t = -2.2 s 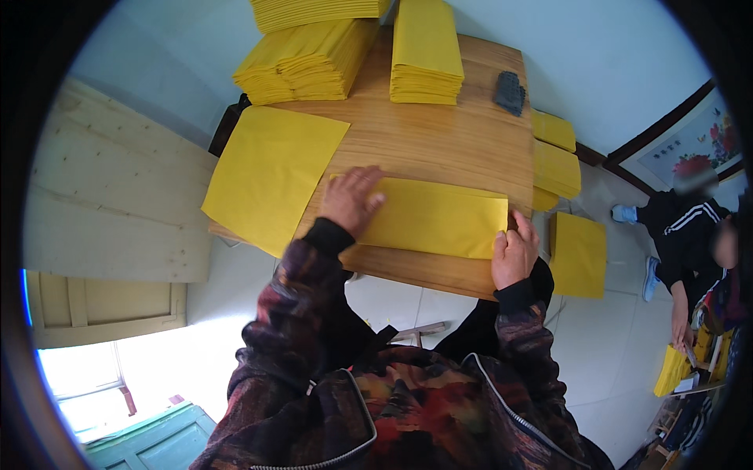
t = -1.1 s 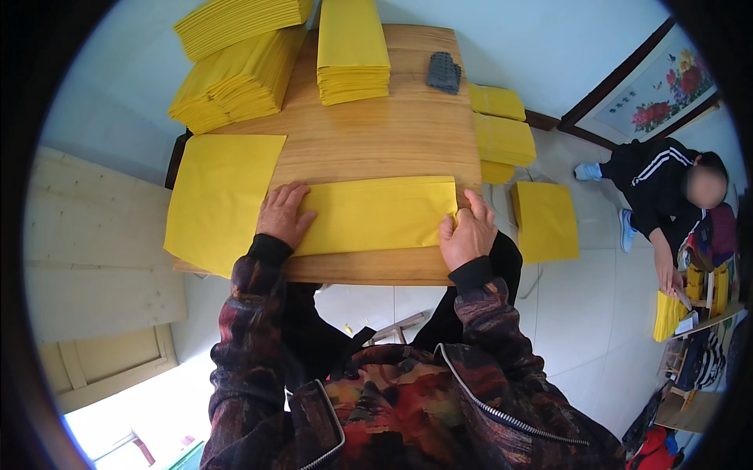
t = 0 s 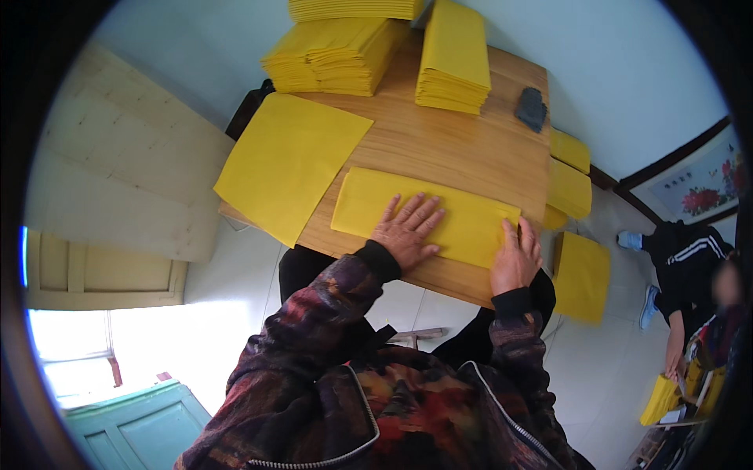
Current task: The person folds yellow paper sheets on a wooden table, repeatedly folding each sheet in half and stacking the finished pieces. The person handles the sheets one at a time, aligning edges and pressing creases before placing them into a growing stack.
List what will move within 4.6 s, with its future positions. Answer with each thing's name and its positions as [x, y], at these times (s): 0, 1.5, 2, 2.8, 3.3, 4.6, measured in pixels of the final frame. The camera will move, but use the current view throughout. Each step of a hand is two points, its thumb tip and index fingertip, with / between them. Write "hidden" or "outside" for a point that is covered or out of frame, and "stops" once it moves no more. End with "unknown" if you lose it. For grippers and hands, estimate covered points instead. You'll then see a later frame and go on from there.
folded yellow paper: [426, 217] [426, 215] [424, 215] [433, 216] [436, 240] [500, 100]
left hand: [435, 249]/[441, 210] [378, 211]/[375, 178] [378, 210]/[373, 177] [388, 231]/[382, 174] [385, 265]/[364, 225] [472, 146]/[482, 123]
right hand: [505, 248]/[506, 223] [454, 234]/[484, 201] [455, 237]/[486, 200] [470, 257]/[501, 207] [469, 314]/[476, 293] [525, 129]/[521, 122]

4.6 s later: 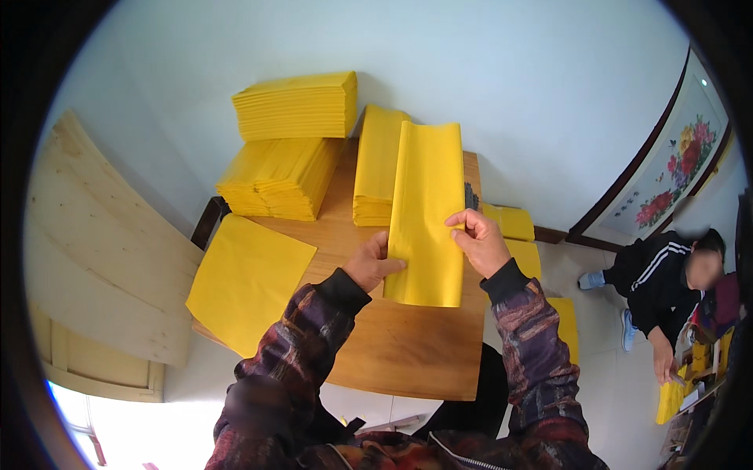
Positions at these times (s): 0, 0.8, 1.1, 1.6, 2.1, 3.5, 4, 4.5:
folded yellow paper: [426, 211] [421, 332] [421, 363] [399, 324] [417, 241] [385, 158] stops
left hand: [404, 263]/[412, 238] [405, 388]/[410, 370] [377, 353]/[379, 334] [363, 339]/[369, 329] [391, 277]/[397, 263] [383, 168]/[374, 149] [386, 152]/[376, 137] [340, 202]/[335, 188]
right hand: [453, 233]/[448, 228] [442, 355]/[439, 350] [452, 346]/[446, 349] [437, 350]/[442, 345] [434, 288]/[436, 277] [394, 174]/[403, 155] [406, 166]/[410, 156] [410, 165]/[416, 163]

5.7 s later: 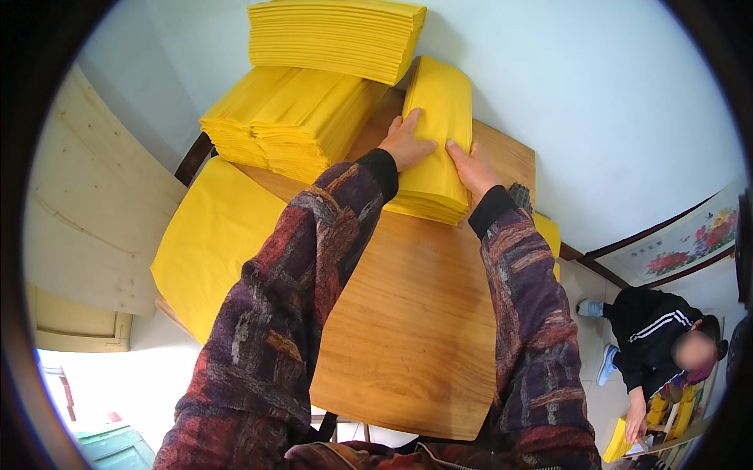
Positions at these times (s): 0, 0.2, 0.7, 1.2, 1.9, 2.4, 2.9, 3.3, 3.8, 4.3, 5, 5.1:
flat yellow paper sheet: [215, 243] [215, 243] [215, 243] [250, 269] [270, 275] stops
bunch of unfolded yellow sheets: [550, 356] [550, 356] [550, 356] [550, 356] [550, 356] [536, 350] stops
left hand: [436, 144]/[416, 109] [440, 147]/[417, 115] [236, 305]/[218, 275] [268, 368]/[253, 313] [409, 430]/[429, 393] [390, 449]/[401, 409] [383, 456]/[394, 415] [380, 454]/[392, 417] [383, 452]/[393, 416] [380, 440]/[391, 418] [370, 433]/[386, 425] [369, 434]/[386, 425]
right hand: [448, 142]/[454, 141] [450, 144]/[449, 142] [503, 276]/[505, 259] [445, 384]/[452, 367] [491, 376]/[494, 375] [500, 369]/[511, 366] [506, 368]/[512, 367] [507, 368]/[512, 366] [506, 369]/[511, 367] [503, 371]/[511, 367] [508, 370]/[521, 363] [508, 369]/[521, 362]

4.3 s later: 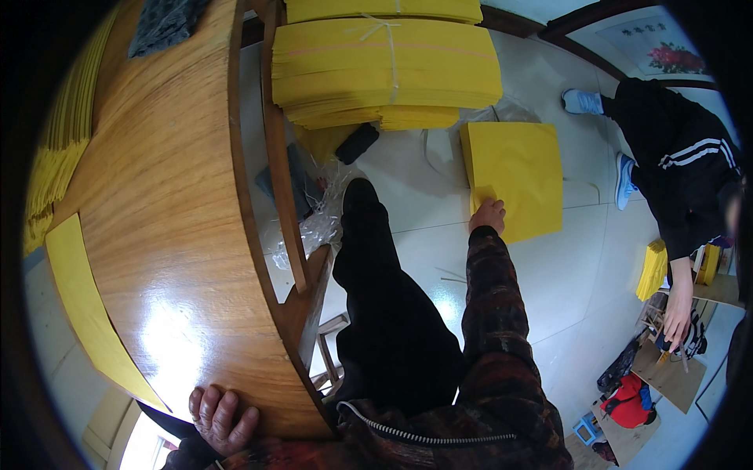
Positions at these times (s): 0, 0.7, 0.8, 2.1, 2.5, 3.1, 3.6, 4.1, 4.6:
bunch of unfolded yellow sheets: [515, 181] [515, 179] [516, 180] [627, 435] hidden hidden [78, 351] [84, 345] [86, 336]
left hand: [256, 432]/[246, 409] [245, 424]/[254, 413] [246, 424]/[254, 412] [287, 408]/[255, 374] [155, 469]/[127, 389] [146, 418]/[139, 390] [120, 373]/[111, 350] [129, 373]/[116, 352] [127, 372]/[115, 350]
right hand: [479, 212]/[489, 204] [484, 210]/[501, 196] [484, 209]/[501, 194] [643, 460]/[650, 431] unknown

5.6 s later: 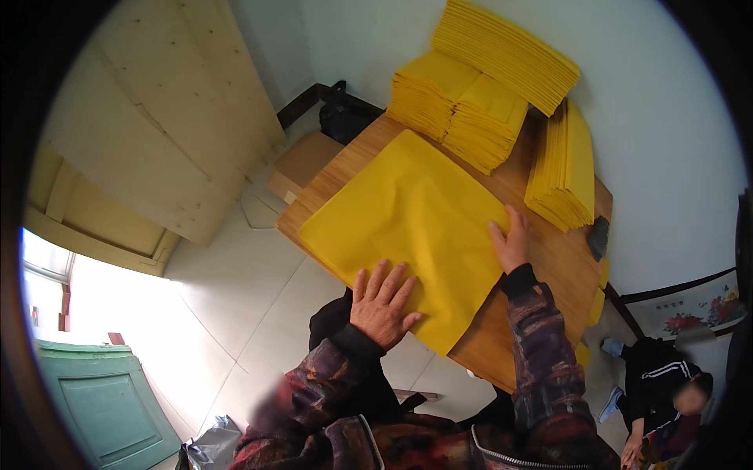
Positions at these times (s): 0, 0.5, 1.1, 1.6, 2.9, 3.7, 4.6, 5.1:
bunch of unfolded yellow sheets: [409, 237] [380, 199] [381, 204] [377, 206] [379, 211] [371, 212] stops
left hand: [420, 314]/[412, 278] [377, 258]/[366, 229] [391, 294]/[397, 250] [398, 293]/[400, 260] [385, 262]/[391, 238] [383, 261]/[387, 248] [384, 252]/[387, 241] [385, 255]/[384, 242]
right hand: [491, 224]/[507, 206] [467, 205]/[480, 188] [445, 315]/[447, 299] [425, 286]/[418, 271] [589, 243]/[597, 240] [437, 280]/[430, 274] [446, 283]/[440, 266] [433, 278]/[434, 271]

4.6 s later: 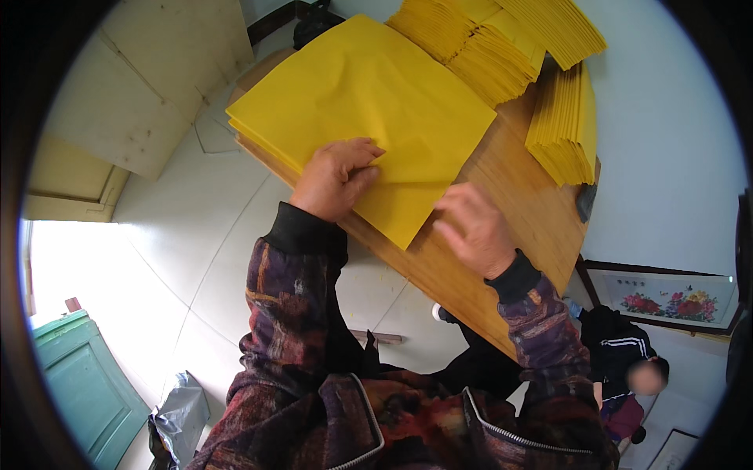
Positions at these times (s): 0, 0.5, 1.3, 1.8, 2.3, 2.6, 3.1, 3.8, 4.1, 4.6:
bunch of unfolded yellow sheets: [364, 121] [363, 120] [362, 121] [360, 122] [360, 119] [361, 117] [360, 120] [378, 115] [378, 117] [365, 123]
left hand: [372, 175]/[376, 162] [373, 178]/[374, 163] [371, 164]/[373, 157] [375, 160]/[372, 159] [364, 190]/[370, 164] [368, 165]/[370, 153] [366, 156]/[363, 150] [344, 159]/[350, 147] [342, 161]/[341, 154] [360, 154]/[363, 143]
right hand: [443, 218]/[442, 197] [429, 210]/[431, 203] [435, 208]/[429, 186] [431, 210]/[432, 202] [430, 203]/[434, 189] [432, 198]/[440, 162] [431, 213]/[432, 205] [549, 205]/[550, 207] [574, 210]/[580, 207] [535, 219]/[540, 212]

